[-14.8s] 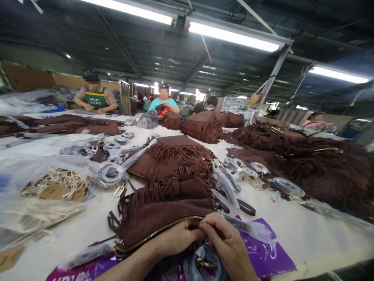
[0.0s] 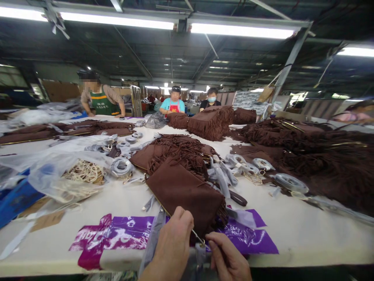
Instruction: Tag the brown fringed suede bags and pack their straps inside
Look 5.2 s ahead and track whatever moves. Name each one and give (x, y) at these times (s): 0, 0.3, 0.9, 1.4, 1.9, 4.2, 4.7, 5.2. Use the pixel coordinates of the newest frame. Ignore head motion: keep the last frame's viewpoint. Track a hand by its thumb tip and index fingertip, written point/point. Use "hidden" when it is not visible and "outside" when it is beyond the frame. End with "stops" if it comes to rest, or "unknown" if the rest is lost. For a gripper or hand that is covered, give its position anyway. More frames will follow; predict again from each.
brown fringed suede bag: (186, 197) (186, 195) (185, 196) (185, 196) (185, 196) (176, 192) (168, 191) (168, 191)
brown paper hang tag with string: (199, 239) (198, 232) (199, 225) (208, 250) (213, 240) hidden hidden hidden
left hand: (188, 224)/(193, 234) (194, 219)/(196, 230) (199, 236)/(203, 244) (199, 238)/(197, 235) (200, 239)/(202, 239) (118, 217)/(121, 216) (55, 227)/(62, 224) (64, 225)/(74, 220)

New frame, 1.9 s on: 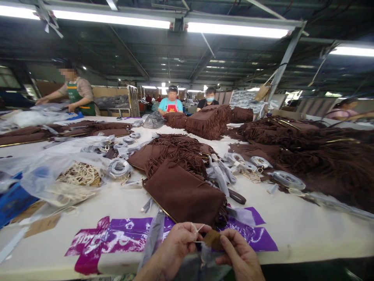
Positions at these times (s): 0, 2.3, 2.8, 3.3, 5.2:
brown fringed suede bag: (184, 195) (175, 192) (167, 191) stops
left hand: (200, 239)/(202, 239) (116, 219)/(119, 218) (51, 232)/(58, 228) (60, 229)/(71, 224) unknown

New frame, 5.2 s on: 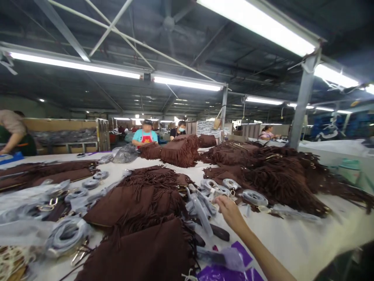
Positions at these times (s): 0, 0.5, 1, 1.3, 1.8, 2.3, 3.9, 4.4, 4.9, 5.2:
brown fringed suede bag: (143, 254) (143, 254) (143, 254) (136, 268) (143, 266) (141, 267) (157, 270) (155, 272) stops
coiled strap in plastic wrap: (220, 192) (206, 182) (188, 241) (169, 279) outside outside outside outside outside outside
right hand: (215, 200)/(213, 208) (207, 181)/(209, 189) (214, 241)/(211, 245) outside outside outside outside outside (187, 279)/outside (183, 269)/outside

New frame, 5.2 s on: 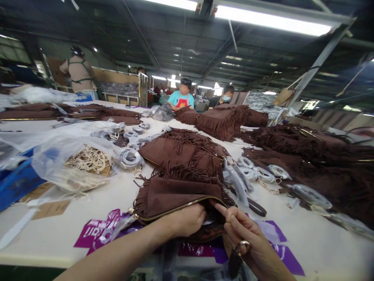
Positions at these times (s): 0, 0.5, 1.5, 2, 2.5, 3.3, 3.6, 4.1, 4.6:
coiled strap in plastic wrap: (208, 222) (213, 218) (207, 225) (207, 220) (212, 226) (212, 229) (212, 234) (213, 236) (215, 233)
left hand: (202, 215)/(204, 219) (207, 219)/(220, 208) (202, 220)/(215, 214) (206, 211)/(208, 217) (220, 204)/(211, 204) (223, 212)/(216, 217) (229, 217)/(218, 223) (227, 219)/(224, 227) (218, 220)/(217, 210)
right hand: (228, 214)/(229, 226) (228, 214)/(228, 223) (217, 228)/(221, 237) (220, 216)/(212, 216) (223, 185)/(215, 174) (228, 195)/(218, 196) (220, 198)/(216, 206) (221, 205)/(216, 211) (227, 216)/(220, 221)

